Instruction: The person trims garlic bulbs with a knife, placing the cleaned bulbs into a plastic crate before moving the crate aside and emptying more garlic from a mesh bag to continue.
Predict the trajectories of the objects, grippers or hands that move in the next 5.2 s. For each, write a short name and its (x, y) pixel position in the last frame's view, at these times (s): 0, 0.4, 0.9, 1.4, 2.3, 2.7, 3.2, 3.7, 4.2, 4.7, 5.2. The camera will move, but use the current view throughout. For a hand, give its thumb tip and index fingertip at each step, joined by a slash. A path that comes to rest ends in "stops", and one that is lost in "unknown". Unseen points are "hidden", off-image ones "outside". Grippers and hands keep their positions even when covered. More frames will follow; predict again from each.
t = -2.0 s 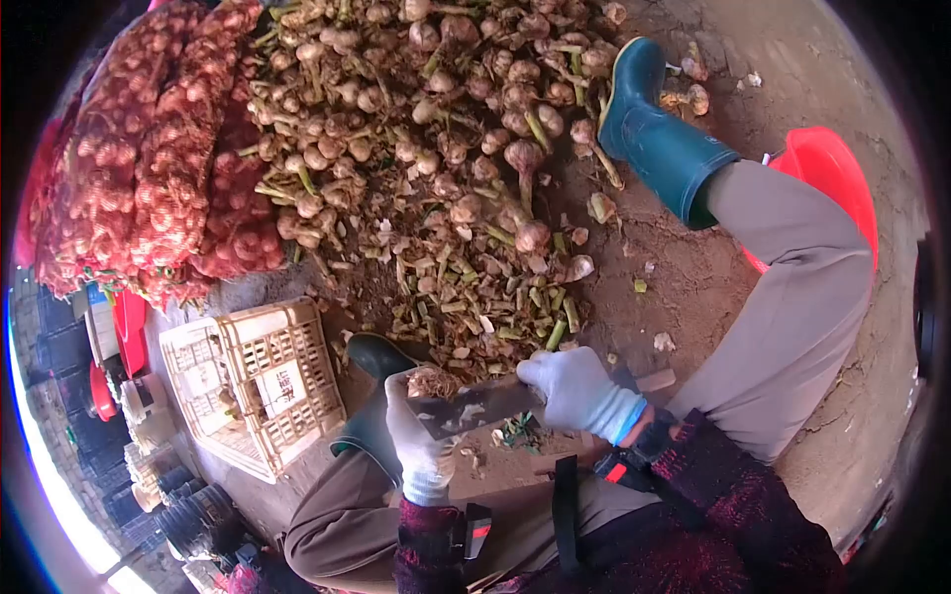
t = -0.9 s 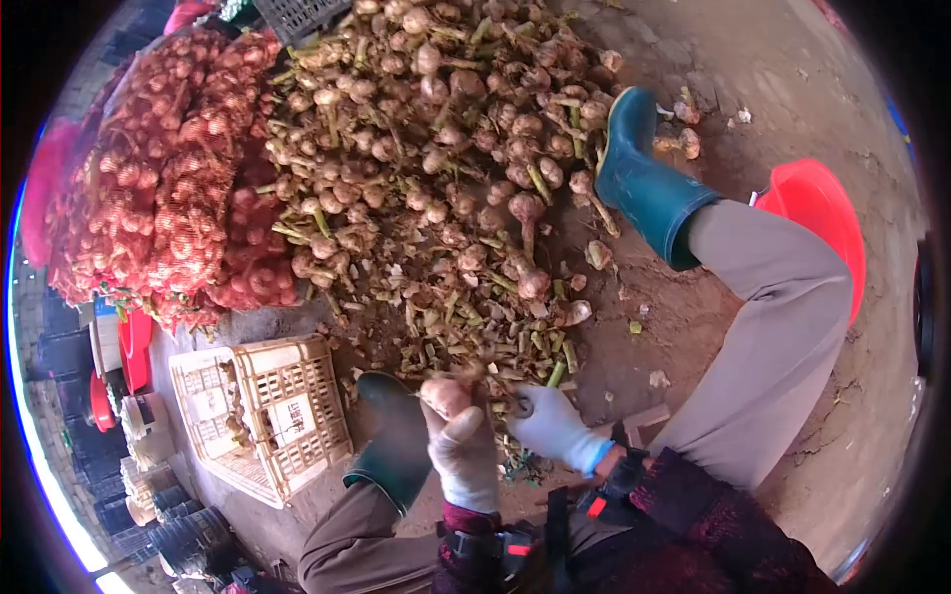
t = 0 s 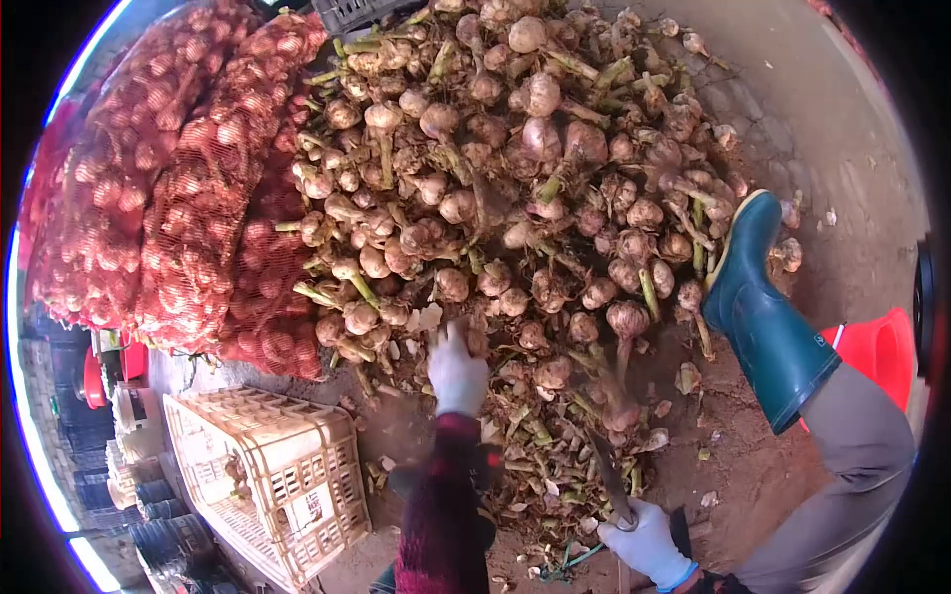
broad-bladed knife: (611, 478) (603, 538) outside (590, 539) (588, 553) (619, 496) outside (590, 541) (628, 557) (578, 536) (596, 505)
garlic bulb: (462, 327) (523, 522) outside outside hidden hidden hidden hidden hidden hidden hidden
garlic bulb: hidden hidden hidden hidden hidden (487, 369) outside outside (517, 593) outside hidden
left hand: (476, 354)/(451, 322) (543, 541)/(528, 502) outside outside (409, 496)/(396, 462) (499, 383)/(492, 367) outside/(508, 593) outside outside/(516, 576) outside/(531, 589) (363, 337)/(338, 312)
right hand: (602, 524)/(618, 526) (619, 562)/(632, 554) outside (624, 561)/(623, 548) (587, 580)/(593, 568) (612, 544)/(611, 529) outside (626, 556)/(627, 548) (622, 572)/(634, 568) (589, 568)/(588, 551) (596, 548)/(608, 543)

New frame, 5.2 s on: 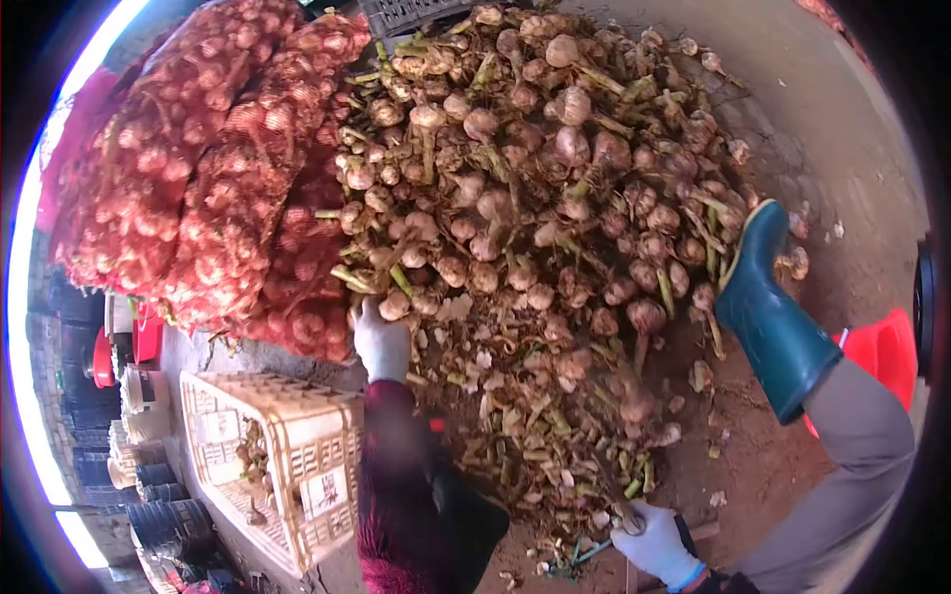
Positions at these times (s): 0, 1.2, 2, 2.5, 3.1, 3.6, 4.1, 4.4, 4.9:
broad-bladed knife: (614, 487) outside (647, 538) (612, 491) (637, 475) (628, 490) (624, 498) (626, 484) (645, 522)
garlic bulb: (366, 313) outside (538, 579) (547, 472) (546, 431) outside (273, 558) hidden hidden
garlic bulb: hidden (465, 373) (465, 373) (465, 373) (465, 373) (465, 373) (465, 373) (457, 356) (540, 516)
left hand: (397, 319)/(374, 294) outside/(508, 567) outside/(539, 566) (496, 496)/(496, 478) (561, 438)/(529, 413) outside/(522, 562) (326, 533)/(339, 496) (478, 360)/(446, 357) (507, 522)/(539, 488)
right hand: (613, 530)/(624, 526) outside (620, 580)/(629, 575) (621, 518)/(624, 511) (636, 505)/(641, 491) (623, 531)/(625, 514) (621, 528)/(625, 514) (615, 516)/(626, 505) (634, 556)/(646, 548)

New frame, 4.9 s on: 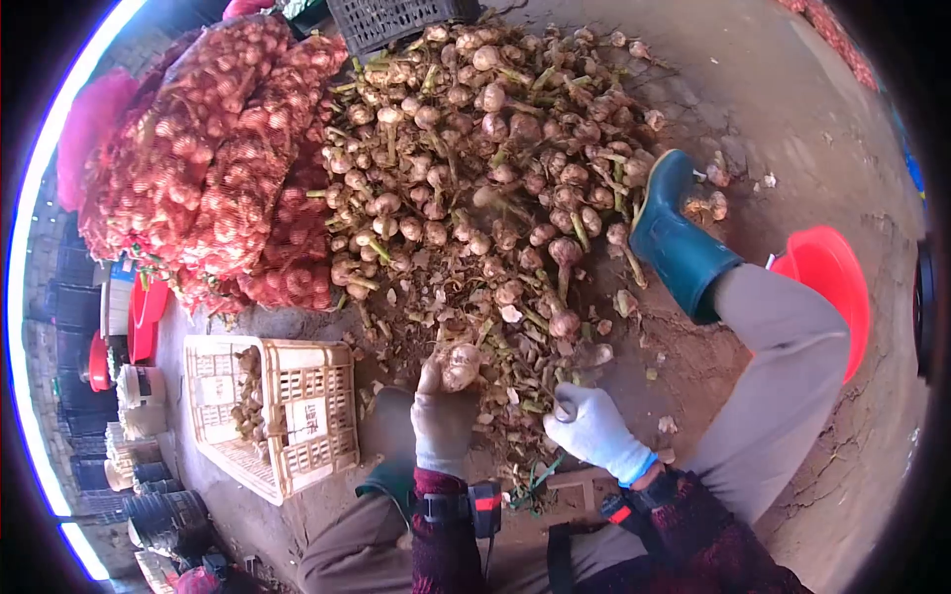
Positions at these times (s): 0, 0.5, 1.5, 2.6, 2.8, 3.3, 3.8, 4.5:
broad-bladed knife: (553, 386) (510, 474) (501, 441) (532, 404) (527, 381) (539, 362) (502, 419) (509, 460)
garlic bulb: (456, 365) (471, 443) (470, 436) (261, 434) hidden hidden hidden hidden
garlic bulb: hidden hidden hidden hidden (344, 282) (432, 303) (462, 400) (477, 435)
left hand: (431, 368)/(457, 347) (492, 461)/(458, 416) (500, 459)/(466, 415) (330, 356)/(326, 342) (355, 287)/(342, 285) (441, 311)/(415, 293) (500, 439)/(454, 380) (497, 460)/(464, 421)
right hand: (549, 420)/(560, 415) (569, 469)/(571, 453) (558, 434)/(562, 426) (532, 433)/(541, 429) (531, 413)/(543, 412) (535, 401)/(542, 396) (550, 435)/(555, 419) (556, 454)/(553, 441)

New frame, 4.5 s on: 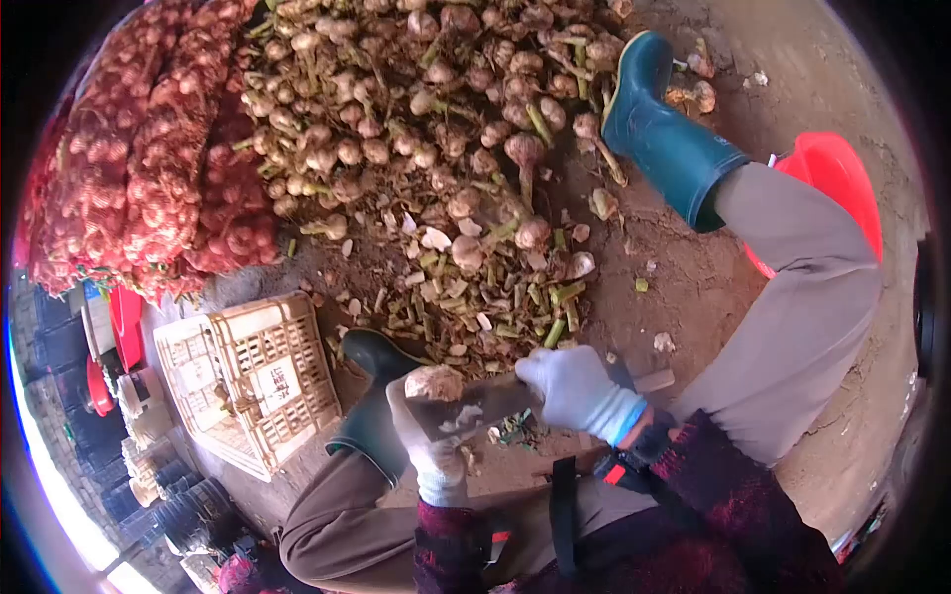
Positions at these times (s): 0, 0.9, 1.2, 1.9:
broad-bladed knife: (478, 408) (493, 356) (511, 278) (497, 343)
garlic bulb: (432, 388) (325, 401) hidden hidden
garlic bulb: (467, 252) (467, 252) (419, 294) (412, 335)
left hand: (458, 417)/(416, 371) (320, 427)/(322, 407) (421, 319)/(413, 312) (435, 359)/(389, 311)
right hand: (534, 396)/(528, 380) (508, 388)/(509, 374) (518, 365)/(530, 364) (538, 371)/(543, 356)

